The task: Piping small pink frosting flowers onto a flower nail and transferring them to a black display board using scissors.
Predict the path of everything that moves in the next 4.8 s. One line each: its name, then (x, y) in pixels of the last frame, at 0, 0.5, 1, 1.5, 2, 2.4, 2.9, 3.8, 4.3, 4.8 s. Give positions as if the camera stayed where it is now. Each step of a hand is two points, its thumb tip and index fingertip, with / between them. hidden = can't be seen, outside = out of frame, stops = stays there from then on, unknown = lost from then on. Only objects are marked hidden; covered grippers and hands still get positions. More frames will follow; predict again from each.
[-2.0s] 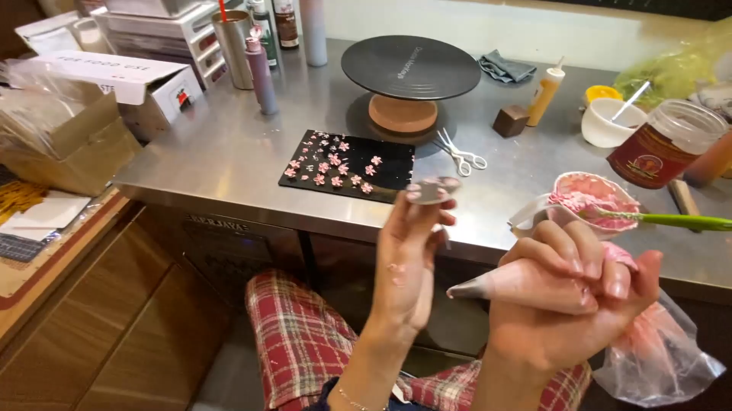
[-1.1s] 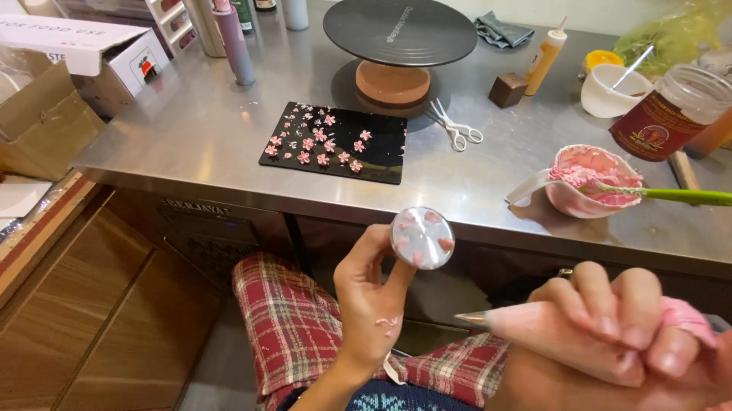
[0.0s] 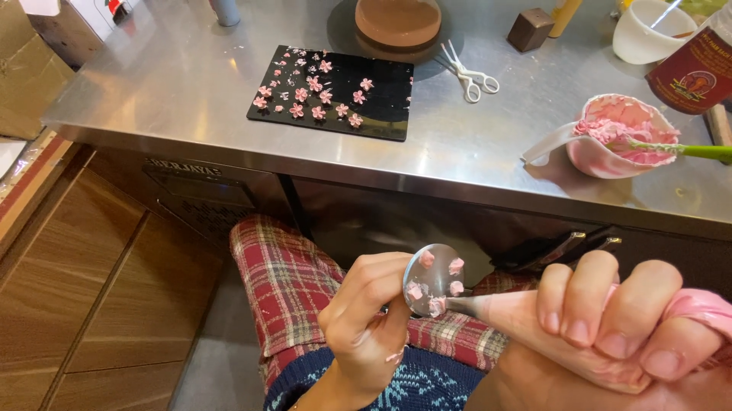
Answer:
metal flower nail: (433, 280) (431, 281) (430, 280) (427, 281) (433, 293) (434, 293) (430, 293) (430, 296) (428, 295) (427, 304)
piping bag of pink frosting: (589, 329) (594, 330) (595, 332) (593, 333) (608, 346) (605, 345) (608, 341) (600, 340) (602, 347) (619, 344)
left hand: (416, 275)/(423, 277) (423, 282)/(424, 272) (417, 282)/(421, 276) (416, 286)/(416, 276) (428, 297)/(420, 282) (425, 294)/(420, 293) (424, 295)/(417, 288) (419, 293)/(415, 291) (422, 296)/(412, 287) (426, 300)/(416, 295)
right hand: outside/(642, 371) outside/(654, 370) (724, 343)/(664, 373) (722, 336)/(664, 376) outside outside/(707, 408) outside/(705, 406) outside/(714, 396) outside outside/(700, 403)

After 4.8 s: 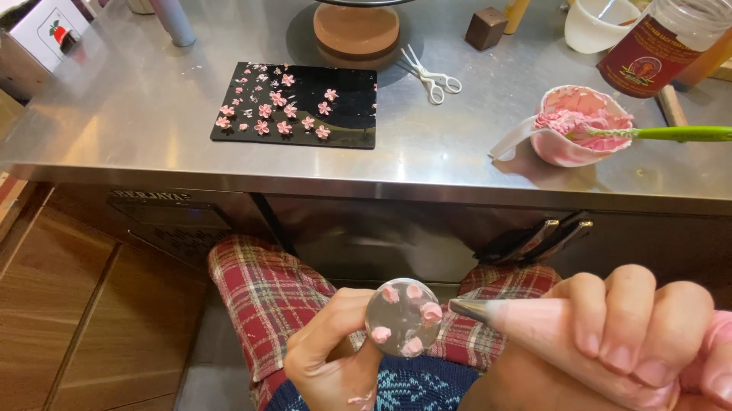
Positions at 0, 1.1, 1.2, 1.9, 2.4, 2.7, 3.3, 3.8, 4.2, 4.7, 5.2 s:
metal flower nail: (404, 317) (407, 322) (407, 323) (406, 324) (405, 333) (424, 335) (424, 337) (428, 341) (429, 341) (428, 340) (414, 310)
piping bag of pink frosting: (589, 339) (581, 337) (581, 337) (583, 340) (583, 371) (594, 347) (583, 340) (580, 336) (580, 337) (580, 341) (603, 346)
left hand: (402, 313)/(393, 309) (401, 323)/(397, 314) (403, 322)/(398, 315) (398, 320)/(403, 320) (402, 332)/(399, 321) (430, 333)/(416, 334) (418, 329)/(414, 330) (416, 334)/(416, 335) (418, 338)/(417, 338) (418, 330)/(418, 333) (415, 310)/(411, 312)
right hand: (716, 347)/(667, 392) (718, 375)/(690, 390) (719, 372)/(689, 389) (723, 391)/(693, 389) (579, 332)/(600, 369) outside/(672, 409) (726, 385)/(699, 396) (723, 368)/(685, 374) (711, 369)/(677, 376) (719, 352)/(691, 390) (716, 338)/(674, 385)

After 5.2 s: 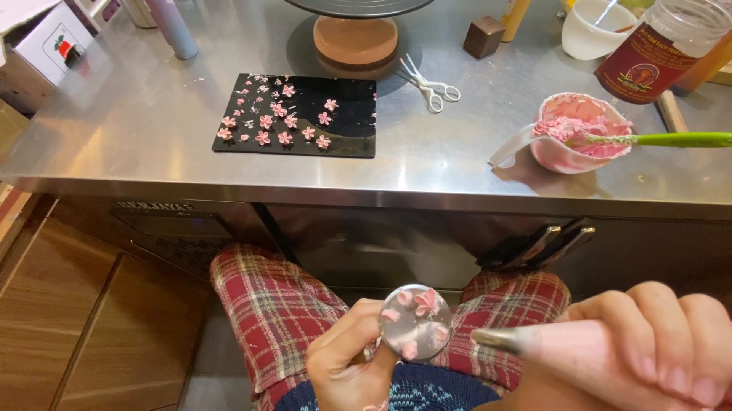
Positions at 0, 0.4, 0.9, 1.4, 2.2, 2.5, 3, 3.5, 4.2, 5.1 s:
metal flower nail: (415, 322) (428, 334) (426, 337) (429, 341) (430, 342) (429, 341) (403, 314) (402, 318) (405, 324) (401, 318)
piping bag of pink frosting: (606, 360) (566, 342) (543, 344) (547, 343) (548, 349) (549, 354) (546, 356) (528, 358) (537, 355) (531, 359)
left hand: (417, 322)/(412, 324) (426, 328)/(421, 339) (423, 337)/(413, 335) (426, 341)/(414, 339) (427, 339)/(418, 339) (427, 339)/(417, 338) (405, 316)/(390, 311) (402, 317)/(390, 315) (407, 321)/(392, 317) (396, 316)/(388, 319)
right hand: (720, 352)/(679, 401) (695, 372)/(667, 380) (672, 373)/(651, 388) (679, 376)/(654, 380) (680, 375)/(660, 396) (684, 383)/(671, 405) (683, 340)/(626, 397) (665, 370)/(642, 403) (669, 378)/(655, 401) (662, 332)/(614, 400)

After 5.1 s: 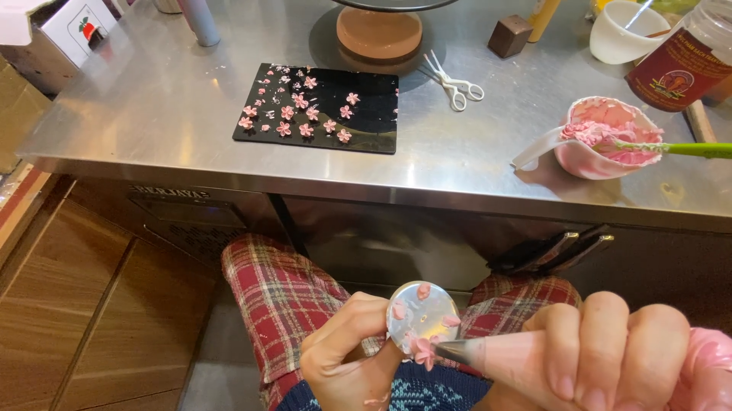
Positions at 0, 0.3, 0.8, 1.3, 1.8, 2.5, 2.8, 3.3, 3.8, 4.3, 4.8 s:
metal flower nail: (423, 319) (404, 312) (177, 255) (201, 255) (383, 282) (398, 286) (398, 288) (340, 271) (359, 276) (397, 294) (389, 301)
piping bag of pink frosting: (566, 369) (642, 393) (349, 15) (398, 128) (543, 303) (541, 306) (543, 310) (586, 223) (570, 262) (541, 323) (506, 308)
left hand: (417, 317)/(410, 320) (403, 308)/(391, 306) (190, 264)/(170, 260) (212, 264)/(187, 260) (383, 281)/(385, 281) (398, 283)/(398, 284) (391, 287)/(384, 285) (336, 274)/(331, 271) (359, 278)/(350, 273) (394, 295)/(383, 287) (379, 296)/(375, 302)
right hand: (714, 349)/outside (706, 313)/(672, 345) outside (433, 72)/(432, 59) (657, 281)/(605, 313) (658, 279)/(607, 322) (652, 297)/(618, 329) (675, 200)/(652, 199) (660, 213)/(634, 234) (661, 298)/(611, 336) (631, 262)/(558, 312)

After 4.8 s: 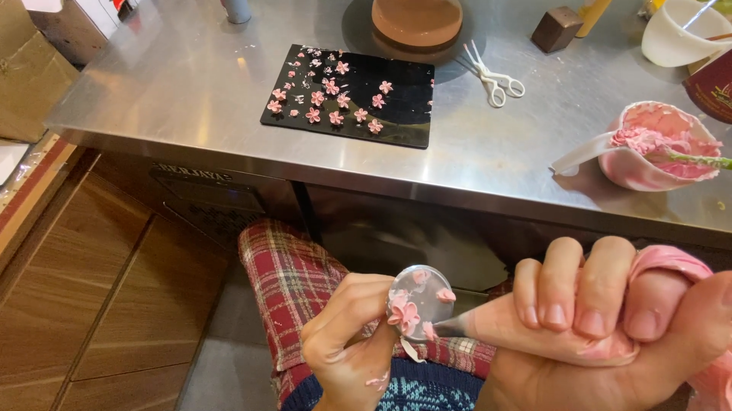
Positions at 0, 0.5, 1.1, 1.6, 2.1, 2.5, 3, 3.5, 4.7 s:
metal flower nail: (420, 303) (418, 301) (417, 299) (416, 299) (394, 227) (410, 269) (451, 338) stops
piping bag of pink frosting: (566, 328) (568, 325) (577, 328) (578, 328) (543, 325) (604, 392) outside outside (660, 399)
left hand: (409, 295)/(405, 302) (402, 294)/(402, 302) (408, 294)/(403, 297) (408, 293)/(406, 301) (404, 242)/(377, 234) (411, 277)/(400, 264) (448, 337)/(435, 328) (442, 336)/(431, 328) (442, 333)/(432, 330)
right hand: outside/(626, 338) outside/(634, 335) outside/(646, 340) outside/(651, 340) (726, 347)/(574, 366) outside outside outside outside

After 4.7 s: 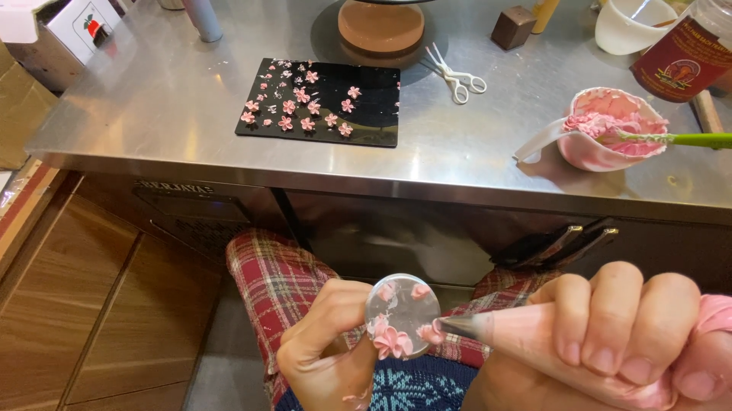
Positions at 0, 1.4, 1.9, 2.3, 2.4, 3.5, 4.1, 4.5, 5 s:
metal flower nail: (403, 315) (403, 323) (400, 323) (400, 324) (400, 324) (405, 327) (422, 318) (420, 322) (420, 324)
piping bag of pink frosting: (578, 344) (595, 347) (586, 342) (594, 337) (592, 337) (589, 342) (585, 296) (567, 301) (570, 302)
left hand: (400, 310)/(390, 309) (403, 324)/(393, 319) (398, 321)/(389, 322) (402, 321)/(392, 320) (402, 321)/(392, 321) (403, 325)/(395, 325) (414, 310)/(407, 312) (414, 314)/(406, 318) (415, 317)/(407, 321)
right hand: (712, 369)/(681, 390) outside/(700, 404) outside/(661, 388) (730, 358)/(685, 385) (729, 352)/(688, 387) (731, 319)/(662, 386) outside/(666, 331) outside/(636, 328) outside/(641, 337)

